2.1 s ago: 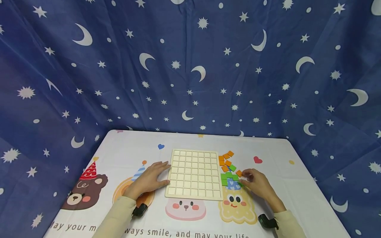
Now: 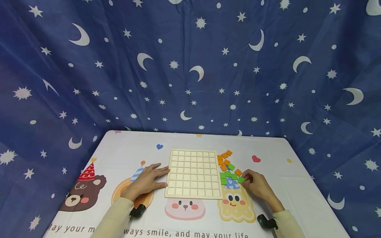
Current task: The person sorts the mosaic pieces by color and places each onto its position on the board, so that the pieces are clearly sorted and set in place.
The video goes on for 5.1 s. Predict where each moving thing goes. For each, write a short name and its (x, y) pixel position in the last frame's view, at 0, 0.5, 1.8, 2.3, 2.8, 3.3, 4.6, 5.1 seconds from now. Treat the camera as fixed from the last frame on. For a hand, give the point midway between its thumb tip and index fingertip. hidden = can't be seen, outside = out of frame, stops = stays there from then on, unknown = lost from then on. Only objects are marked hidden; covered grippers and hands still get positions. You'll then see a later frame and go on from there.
green square mosaic tile: (240, 180) (234, 173) (206, 159) (195, 157) (184, 159) (177, 161) (174, 163) (174, 164)
right hand: (242, 181) (236, 173) (207, 159) (195, 157) (185, 158) (177, 159) (175, 161) (177, 158)

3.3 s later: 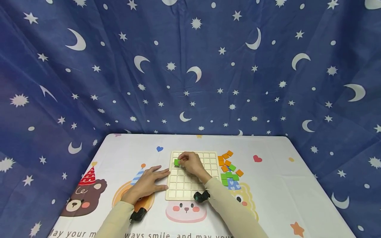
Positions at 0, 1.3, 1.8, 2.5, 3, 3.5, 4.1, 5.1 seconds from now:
right hand: (178, 161) (175, 163) (177, 160) (191, 164) (206, 168) (220, 169) (235, 172) (236, 176)

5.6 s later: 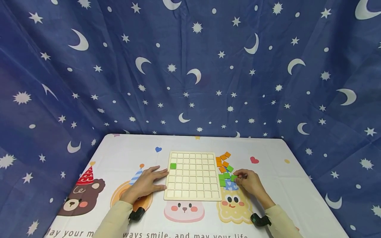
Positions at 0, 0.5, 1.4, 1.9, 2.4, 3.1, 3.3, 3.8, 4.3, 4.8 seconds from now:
green square mosaic tile: (233, 178) (232, 174) (214, 170) (203, 167) (193, 165) (183, 165) (182, 165) stops
right hand: (234, 178) (234, 174) (215, 170) (204, 167) (193, 164) (184, 163) (183, 163) stops

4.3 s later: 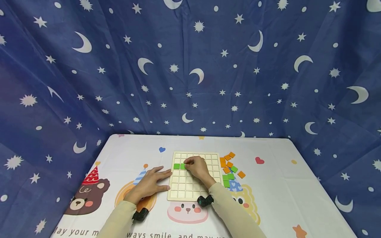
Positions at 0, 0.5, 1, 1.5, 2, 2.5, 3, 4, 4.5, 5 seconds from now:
right hand: (184, 164) (184, 163) (188, 163) (198, 163) (212, 163) (224, 167) (231, 171) (233, 176) stops

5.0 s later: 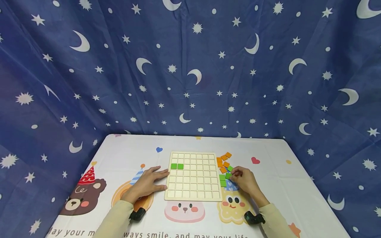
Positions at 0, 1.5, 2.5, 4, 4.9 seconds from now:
green square mosaic tile: (229, 175) (209, 165) (192, 165) (186, 166) (187, 167)
right hand: (231, 176) (210, 165) (193, 164) (188, 165) (189, 164)

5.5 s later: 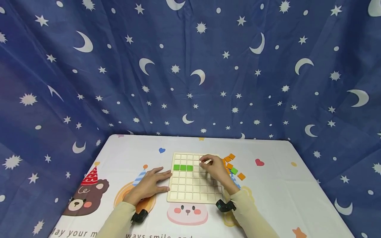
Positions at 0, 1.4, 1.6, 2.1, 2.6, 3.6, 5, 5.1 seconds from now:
green square mosaic tile: (234, 171) (234, 171) (234, 171) (234, 171) (234, 170) (234, 171) (225, 164) (222, 162)
right hand: (199, 163) (230, 159) (234, 160) (237, 165) (236, 170) (235, 171) (225, 162) (224, 162)

